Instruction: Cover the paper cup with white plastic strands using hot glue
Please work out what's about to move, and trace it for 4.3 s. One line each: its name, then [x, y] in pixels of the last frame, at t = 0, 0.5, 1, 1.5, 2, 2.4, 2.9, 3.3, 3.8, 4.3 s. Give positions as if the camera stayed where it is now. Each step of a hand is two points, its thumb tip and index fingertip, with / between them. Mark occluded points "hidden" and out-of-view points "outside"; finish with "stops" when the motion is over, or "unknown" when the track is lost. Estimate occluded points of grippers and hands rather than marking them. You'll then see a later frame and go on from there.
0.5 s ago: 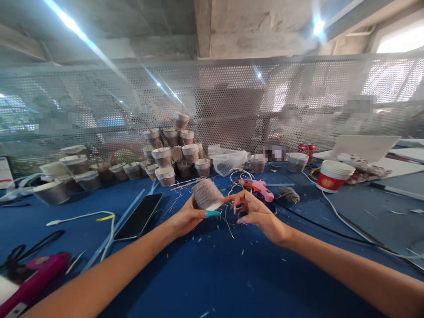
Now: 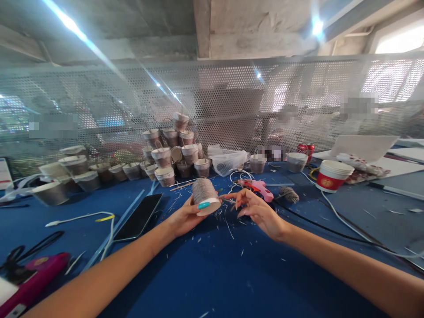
pink hot glue gun: [258, 188] [258, 188] [257, 186] [258, 185] [256, 175] [245, 181] [245, 180] [247, 178] [253, 180] [253, 186]
left hand: [203, 208]/[209, 190] [210, 208]/[204, 186] [207, 207]/[201, 184] [207, 210]/[200, 185] [213, 212]/[202, 187] stops
right hand: [245, 214]/[242, 204] [245, 203]/[243, 205] [255, 191]/[266, 187] [258, 186]/[265, 190] [252, 182]/[264, 189] [246, 195]/[255, 191] [247, 193]/[253, 190] [250, 190]/[254, 187] [253, 189]/[260, 187] [248, 194]/[245, 185]

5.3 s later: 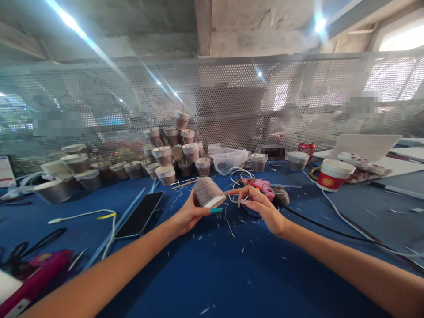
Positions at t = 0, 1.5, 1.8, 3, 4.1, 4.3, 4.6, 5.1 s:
pink hot glue gun: [260, 186] [260, 186] [260, 186] [264, 181] [271, 168] [264, 172] [254, 179] [250, 183]
gray twine strand: hidden [240, 189] [238, 196] [237, 200] stops

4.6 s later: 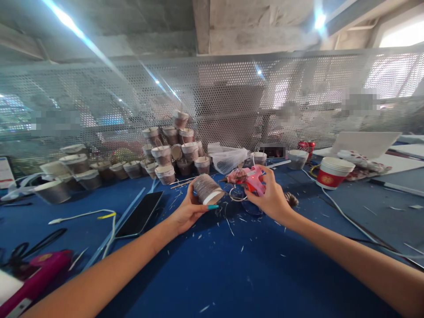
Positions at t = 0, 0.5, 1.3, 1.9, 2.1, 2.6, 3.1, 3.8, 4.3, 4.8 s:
pink hot glue gun: [251, 178] [247, 181] [249, 180] [251, 179] [253, 180] [262, 188] stops
left hand: [211, 210]/[201, 178] [211, 209]/[202, 179] [211, 207]/[201, 181] [211, 206]/[203, 182] [210, 206]/[202, 181] [213, 203]/[205, 180] [215, 208]/[208, 182] [211, 207]/[210, 183] [210, 207]/[208, 184] [209, 202]/[205, 181]
right hand: [246, 190]/[256, 168] [248, 193]/[251, 168] [252, 191]/[254, 164] [255, 190]/[254, 164] [253, 189]/[256, 168] [253, 208]/[242, 190] [253, 219]/[244, 196] [251, 220]/[245, 204] [250, 211]/[249, 198] [251, 208]/[242, 201]

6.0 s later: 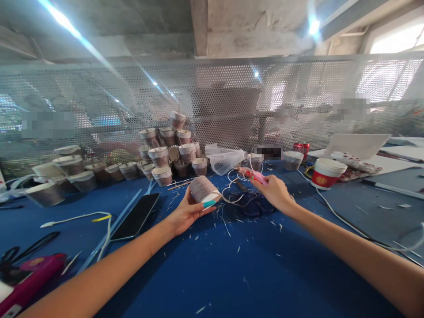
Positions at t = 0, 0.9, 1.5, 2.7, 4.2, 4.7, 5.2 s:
pink hot glue gun: [256, 177] [241, 180] [240, 178] [244, 177] [256, 186] stops
right hand: [252, 181]/[261, 186] [245, 190]/[250, 186] [248, 189]/[249, 184] [251, 187]/[252, 182] unknown

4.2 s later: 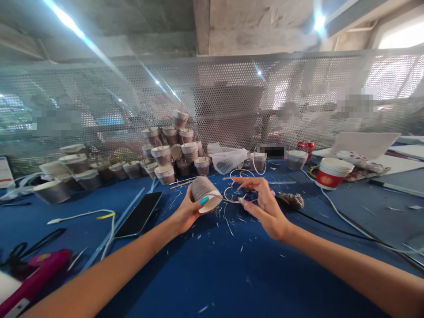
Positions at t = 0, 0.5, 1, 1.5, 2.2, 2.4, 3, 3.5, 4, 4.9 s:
twine-wrapped paper cup: [206, 193] [207, 194] [208, 193] [211, 195] [213, 197] [215, 199] [216, 201] [214, 198] [212, 198] [207, 193]
left hand: [209, 200]/[201, 182] [210, 205]/[203, 184] [210, 208]/[204, 183] [218, 213]/[208, 182] [213, 215]/[214, 189] [211, 217]/[215, 191] [210, 221]/[218, 192] [209, 211]/[216, 188] [210, 212]/[214, 187] [200, 194]/[206, 186]

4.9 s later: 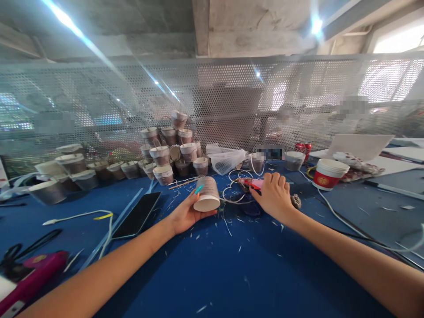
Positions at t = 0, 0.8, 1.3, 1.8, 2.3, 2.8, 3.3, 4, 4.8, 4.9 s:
pink hot glue gun: [254, 185] [254, 174] [242, 181] [242, 182] [241, 183] [242, 181] [242, 181] [242, 182] [245, 179] [245, 180]
left hand: [200, 194]/[205, 186] [202, 204]/[201, 182] [213, 207]/[201, 183] [212, 204]/[197, 182] [213, 204]/[198, 182] [210, 201]/[197, 180] [210, 201]/[197, 179] [210, 205]/[197, 181] stops
right hand: [252, 188]/[261, 181] [254, 179]/[259, 179] [240, 191]/[251, 193] [244, 193]/[249, 189] [243, 194]/[247, 191] [245, 192]/[246, 187] [246, 192]/[247, 188] [244, 192]/[246, 188] [247, 190]/[249, 185] [248, 190]/[249, 185]

